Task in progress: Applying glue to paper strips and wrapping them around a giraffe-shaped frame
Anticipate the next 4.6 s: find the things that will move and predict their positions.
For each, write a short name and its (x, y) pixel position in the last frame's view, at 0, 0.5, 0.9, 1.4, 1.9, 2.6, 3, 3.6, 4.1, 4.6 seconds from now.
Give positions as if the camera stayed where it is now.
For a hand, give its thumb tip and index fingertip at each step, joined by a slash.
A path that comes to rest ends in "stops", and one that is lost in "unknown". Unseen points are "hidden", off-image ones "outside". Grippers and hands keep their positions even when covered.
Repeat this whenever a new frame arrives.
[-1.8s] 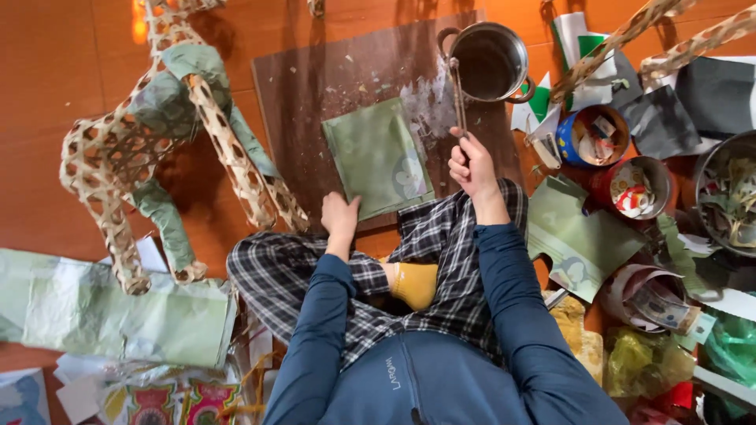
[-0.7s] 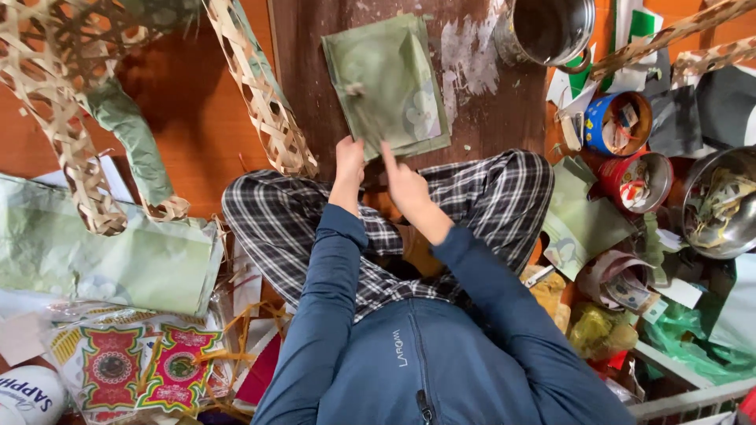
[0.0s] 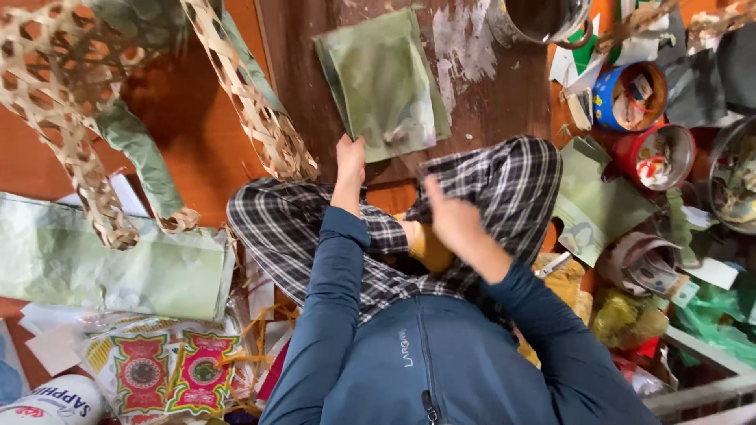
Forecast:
small woven bamboo giraffe frame: (118, 47) (118, 47) (118, 47) (118, 47) (118, 47) (162, 64) (196, 45) (196, 45) (196, 45) (204, 60)
two-pronged wooden glue brush: (409, 156) (404, 83) (449, 175) (497, 109) (552, 34) stops
square green paper sheet: (380, 85) (380, 85) (380, 85) (380, 85) (393, 86) (447, 194) (329, 107) (314, 84) (307, 91) (322, 118)
left hand: (364, 137)/(354, 133) (363, 140)/(352, 136) (365, 134)/(354, 129) (367, 134)/(342, 132) (384, 119)/(383, 122) (307, 86)/(291, 76) (212, 94)/(263, 71) (264, 94)/(271, 95) (267, 100)/(264, 98) (312, 33)/(284, 13)
right hand: (436, 205)/(426, 170) (419, 135)/(412, 106) (458, 192)/(456, 191) (485, 64)/(475, 62) (432, 126)/(428, 104) (446, 134)/(402, 155) (280, 12)/(305, 15) outside (281, 47)/outside (297, 42)/(294, 16)

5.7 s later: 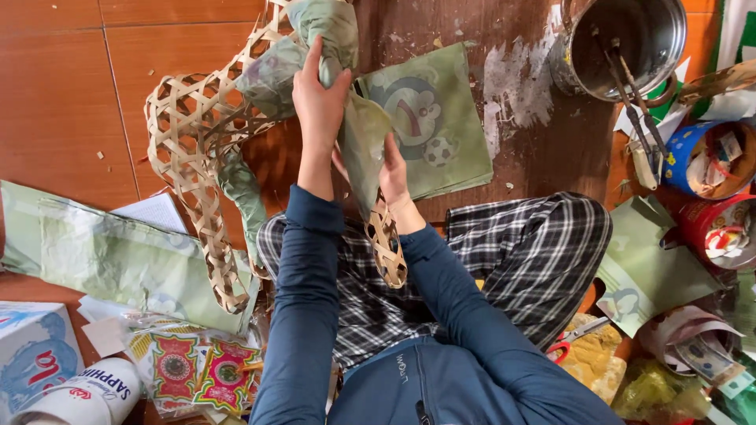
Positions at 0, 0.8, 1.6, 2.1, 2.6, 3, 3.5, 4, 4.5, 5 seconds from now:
small woven bamboo giraffe frame: (242, 100) (248, 62) outside outside stops
two-pronged wooden glue brush: (631, 100) (631, 100) (631, 100) (614, 30) (592, 55) (601, 48) (614, 55) (508, 77) (439, 163) (511, 188)
square green paper sheet: (358, 136) (344, 67) outside stops
square green paper sheet with cartoon print: (428, 124) (428, 124) (428, 124) (428, 124) (428, 124) (428, 124) (428, 124) (453, 78) stops
left hand: (348, 74)/(320, 36) (340, 111)/(374, 121) (310, 119)/(331, 108) (390, 128)/(372, 123) (402, 143)/(374, 129) (395, 129)/(380, 119) (403, 126)/(388, 116) (420, 108)/(418, 99) (409, 97)/(409, 102) (410, 106)/(413, 104)
right hand: (392, 142)/(373, 128) (352, 154)/(344, 128) (325, 103)/(316, 100) (582, 52)/(610, 37) (592, 91)/(600, 73) (579, 93)/(579, 76) (587, 97)/(581, 73) (503, 130)/(500, 91) (457, 211)/(457, 180) (504, 212)/(504, 194)

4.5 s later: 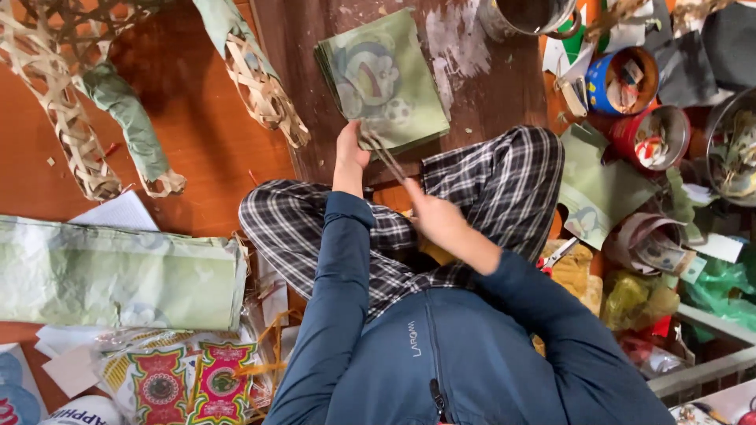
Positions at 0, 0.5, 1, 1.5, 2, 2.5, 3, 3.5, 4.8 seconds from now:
two-pronged wooden glue brush: (385, 156) (449, 164) (370, 83) (394, 150) (419, 85) outside outside stops
square green paper sheet with cartoon print: (385, 83) (385, 86) (379, 82) (384, 84) (375, 91) (369, 57) (348, 52) (340, 47) (392, 56)
left hand: (356, 115)/(358, 121) (358, 123)/(361, 122) (355, 123)/(359, 124) (353, 120)/(358, 120) (348, 127)/(351, 126) (349, 81)/(355, 87) (364, 105)/(369, 117) (386, 155)/(381, 152) (401, 138)/(391, 152)
right hand: (416, 205)/(411, 177) (456, 196)/(454, 180) (391, 111)/(391, 104) (421, 184)/(409, 166) (434, 134)/(433, 105) (530, 0)/outside (379, 102)/(371, 98) (369, 82)/(367, 76) (415, 65)/(420, 63)

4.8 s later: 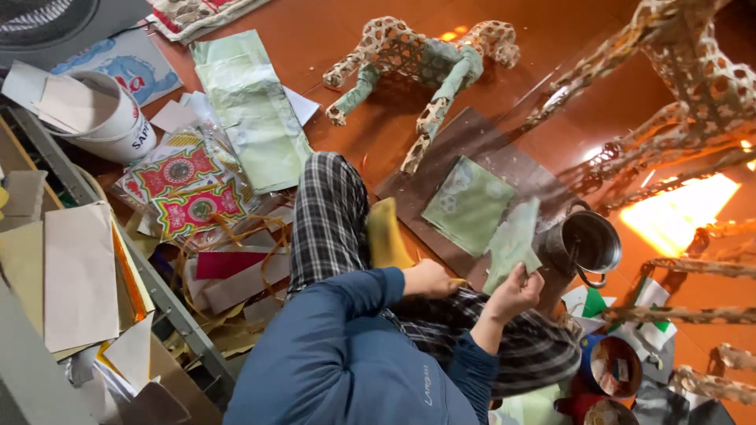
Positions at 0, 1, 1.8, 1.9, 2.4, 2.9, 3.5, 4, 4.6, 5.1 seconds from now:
small woven bamboo giraffe frame: (423, 61) (442, 53) (466, 126) (466, 126) (466, 126) (466, 126) (459, 127) (458, 120) (468, 143) (453, 134)
square green paper sheet with cartoon print: (514, 246) (434, 197) (417, 192) (412, 194) (413, 171) (400, 179) (392, 164) (409, 150) (409, 175) (395, 166)
left hand: (458, 284)/(439, 285) (353, 77)/(358, 83) (387, 178)/(404, 187) (380, 166)/(405, 175) (402, 147)/(410, 118) (423, 143)/(429, 122) (427, 171)/(404, 152) (428, 180)/(402, 143) (416, 179)/(412, 175) (407, 173)/(400, 168)
right hand: (520, 262)/(523, 264) (422, 228)/(420, 216) (404, 183)/(396, 182) (416, 169)/(408, 166) (427, 131)/(438, 108) (414, 142)/(430, 128) (405, 147)/(415, 149) (398, 194)/(412, 186) (564, 291)/(568, 290) (525, 283)/(535, 283)

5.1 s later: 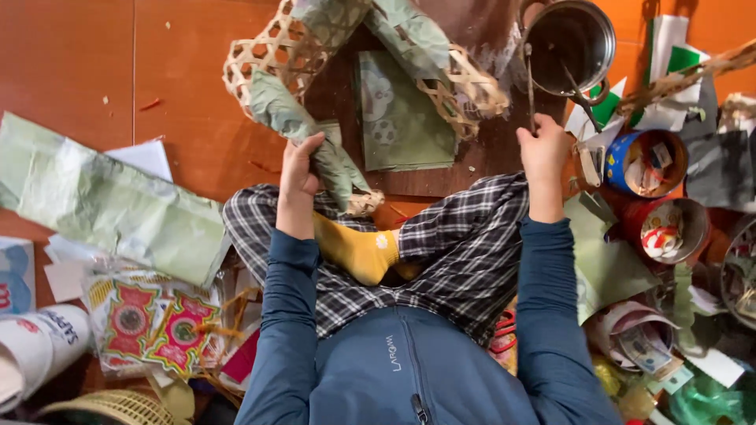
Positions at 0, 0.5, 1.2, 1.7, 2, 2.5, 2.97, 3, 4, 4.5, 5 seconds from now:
small woven bamboo giraffe frame: (319, 35) (304, 59) (297, 54) (289, 44) (289, 36) (287, 37) (256, 31) (251, 30) (169, 48) stops
square green paper sheet with cartoon print: (305, 136) (287, 137) (287, 141) (277, 147) (285, 145) (286, 141) (259, 131) (257, 131) (169, 61) stops
thin wooden glue stick: (530, 89) (460, 111) (356, 145) (398, 96) (404, 69) (426, 92) hidden hidden hidden hidden hidden
left hand: (322, 132)/(310, 130) (319, 134)/(307, 131) (314, 137)/(304, 130) (290, 142)/(297, 126) (295, 142)/(303, 125) (275, 148)/(291, 128) (339, 170)/(337, 144) (338, 169)/(335, 143) (209, 239)/(194, 236) (202, 256)/(187, 257) (220, 252)/(203, 252)
right hand: (522, 126)/(531, 116) (467, 167)/(458, 135) (389, 177)/(371, 160) (418, 140)/(412, 120) (423, 109)/(417, 91) (434, 105)/(432, 87) (522, 58)/(512, 54) (528, 61)/(515, 55) (549, 71)/(539, 64) (502, 89)/(489, 86) (501, 92)/(487, 90)

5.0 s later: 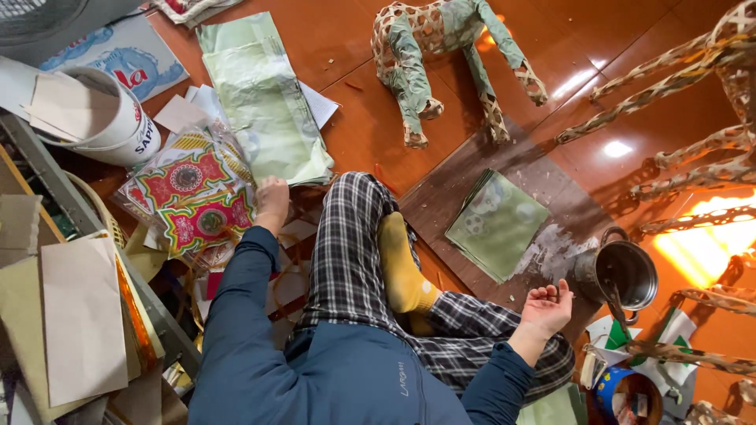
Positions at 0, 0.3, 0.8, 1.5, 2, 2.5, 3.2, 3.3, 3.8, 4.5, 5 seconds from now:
two-pronged wooden glue brush: (617, 307) (617, 307) (617, 307) (617, 307) (617, 307) (664, 341) (632, 323) (632, 317) (527, 281) (578, 272) (513, 280)
long green paper strip: (269, 112) (271, 114) (267, 110) (455, 188) (475, 235) (477, 243) (482, 239) (483, 239) (482, 240) (479, 241) (477, 246)
left hand: (290, 196)/(281, 185) (280, 188)/(280, 186) (290, 158)/(288, 165) (465, 272)/(472, 266) (407, 203)/(405, 184) (407, 212)/(411, 199) (420, 205)/(416, 205) (421, 205)/(415, 206) (417, 213)/(418, 206) stops
right hand: (576, 289)/(566, 280) (579, 290)/(569, 280) (571, 288)/(562, 281) (505, 276)/(506, 260) (542, 316)/(570, 310) (641, 367)/(637, 382) (587, 342)/(591, 335) (582, 337)/(589, 332) (482, 310)/(487, 313) (526, 298)/(525, 292) (486, 324)/(494, 311)

